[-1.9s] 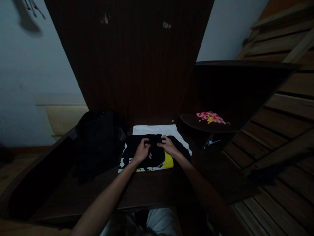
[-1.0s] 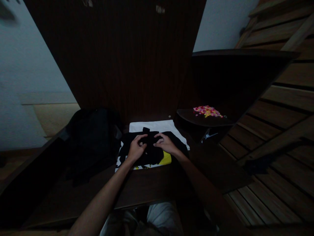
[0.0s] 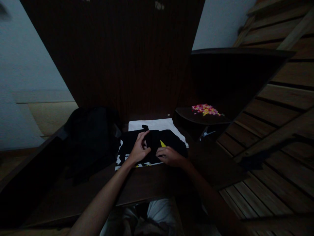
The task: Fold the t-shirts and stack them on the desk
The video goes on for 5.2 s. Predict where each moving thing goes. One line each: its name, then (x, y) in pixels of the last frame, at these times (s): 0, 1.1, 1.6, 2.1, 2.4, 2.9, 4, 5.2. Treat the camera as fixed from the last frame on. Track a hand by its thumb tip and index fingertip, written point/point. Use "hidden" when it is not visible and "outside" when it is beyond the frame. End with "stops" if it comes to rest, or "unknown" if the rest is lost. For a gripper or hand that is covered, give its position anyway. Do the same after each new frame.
black t-shirt with white and yellow print: (151, 149) (151, 148) (152, 149) (152, 148) (152, 148) (151, 149) (152, 148) (159, 147)
left hand: (149, 149)/(151, 131) (151, 145)/(150, 130) (155, 139)/(156, 129) (156, 143)/(159, 138) (153, 158)/(156, 149) (150, 165)/(154, 158) (133, 165)/(148, 154) (135, 157)/(142, 145)
right hand: (158, 158)/(155, 162) (160, 164)/(159, 162) (161, 160)/(163, 165) (163, 161)/(165, 165) (164, 158)/(165, 159) (157, 154)/(165, 159) (160, 145)/(160, 146) (176, 147)/(174, 139)

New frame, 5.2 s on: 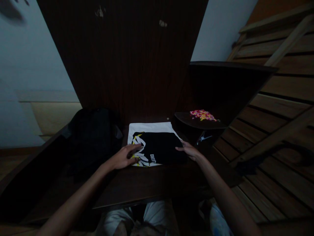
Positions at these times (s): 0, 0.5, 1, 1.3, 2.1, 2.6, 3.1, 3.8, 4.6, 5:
black t-shirt with white and yellow print: (158, 149) (159, 149) (158, 149) (158, 150) (158, 149) (158, 149) (159, 150) (157, 150) (157, 148) (156, 127)
left hand: (135, 157)/(142, 146) (134, 137)/(138, 135) (134, 133)/(136, 133) (137, 132)/(138, 131) (138, 134)/(136, 133) (145, 135)/(146, 134) (154, 149)/(152, 138) (138, 144)/(134, 133) (140, 148)/(139, 136) (138, 131)/(135, 121)
right hand: (175, 149)/(172, 141) (175, 148)/(174, 140) (175, 149)/(173, 143) (175, 149)/(173, 143) (175, 146)/(177, 139) (169, 142)/(167, 135) (166, 142)/(169, 136) (170, 139)/(174, 139) (174, 142)/(176, 128) (172, 125)/(176, 114)

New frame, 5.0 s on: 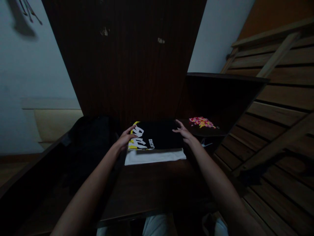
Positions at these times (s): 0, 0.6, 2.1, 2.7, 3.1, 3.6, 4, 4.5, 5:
black t-shirt with white and yellow print: (156, 135) (154, 143) stops
left hand: (137, 138)/(135, 128) (138, 146)/(136, 139) (147, 139)/(145, 134) (147, 142)/(146, 137) (149, 152)/(145, 142) (149, 154)/(141, 140) (151, 156)/(139, 141) (151, 152)/(141, 141) (147, 151)/(141, 141)
right hand: (172, 132)/(175, 122) (171, 142)/(172, 130) (155, 141)/(154, 136) (156, 145)/(157, 139) (159, 143)/(162, 138) (138, 138)/(136, 135) (145, 138)/(145, 133) (160, 136)/(162, 131) (158, 145)/(160, 139)

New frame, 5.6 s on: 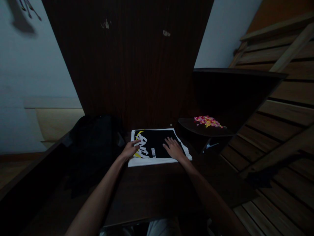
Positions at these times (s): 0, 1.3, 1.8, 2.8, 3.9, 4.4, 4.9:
plain black t-shirt: (92, 151) (92, 151) (92, 151) (93, 151) (137, 164) (120, 154) (123, 174)
left hand: (141, 147)/(141, 140) (144, 148)/(142, 140) (149, 153)/(145, 143) (110, 126)/(112, 124) (133, 149)/(133, 150) (103, 125)/(110, 123) unknown
right hand: (163, 145)/(165, 140) (162, 146)/(164, 141) (161, 148)/(163, 141) (160, 148)/(163, 141) (159, 134)/(158, 133) (157, 131)/(159, 132) (151, 149)/(154, 148)

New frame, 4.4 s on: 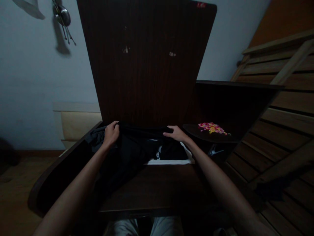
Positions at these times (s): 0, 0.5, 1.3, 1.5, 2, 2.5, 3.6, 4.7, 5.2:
plain black t-shirt: (132, 151) (132, 170) (139, 170) (141, 166) (136, 164) (148, 154) (149, 151) (142, 150) (139, 145)
right hand: (163, 133)/(164, 135) (157, 149)/(160, 150) (171, 130)/(171, 132) (168, 133)/(166, 130) (145, 157)/(141, 151) (165, 131)/(165, 136) (172, 125)/(171, 126) (175, 133)/(170, 130) (176, 125)/(174, 119)

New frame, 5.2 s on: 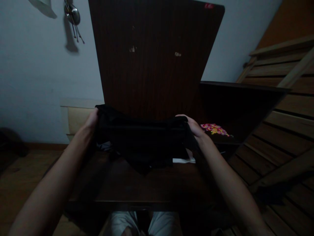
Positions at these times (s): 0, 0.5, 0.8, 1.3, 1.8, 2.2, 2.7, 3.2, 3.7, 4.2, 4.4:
plain black t-shirt: (142, 141) (143, 158) (143, 161) (143, 160) (141, 161) (141, 157) (140, 155) (139, 155) (140, 154) stops
right hand: (178, 124)/(176, 118) (181, 138)/(179, 139) (178, 141)/(172, 137) (169, 135)/(168, 136) (171, 144)/(173, 143) (176, 140)/(177, 139) (176, 137)/(177, 136) (163, 141)/(164, 137) (165, 141)/(167, 137) (170, 148)/(174, 156) (166, 155)/(170, 159)

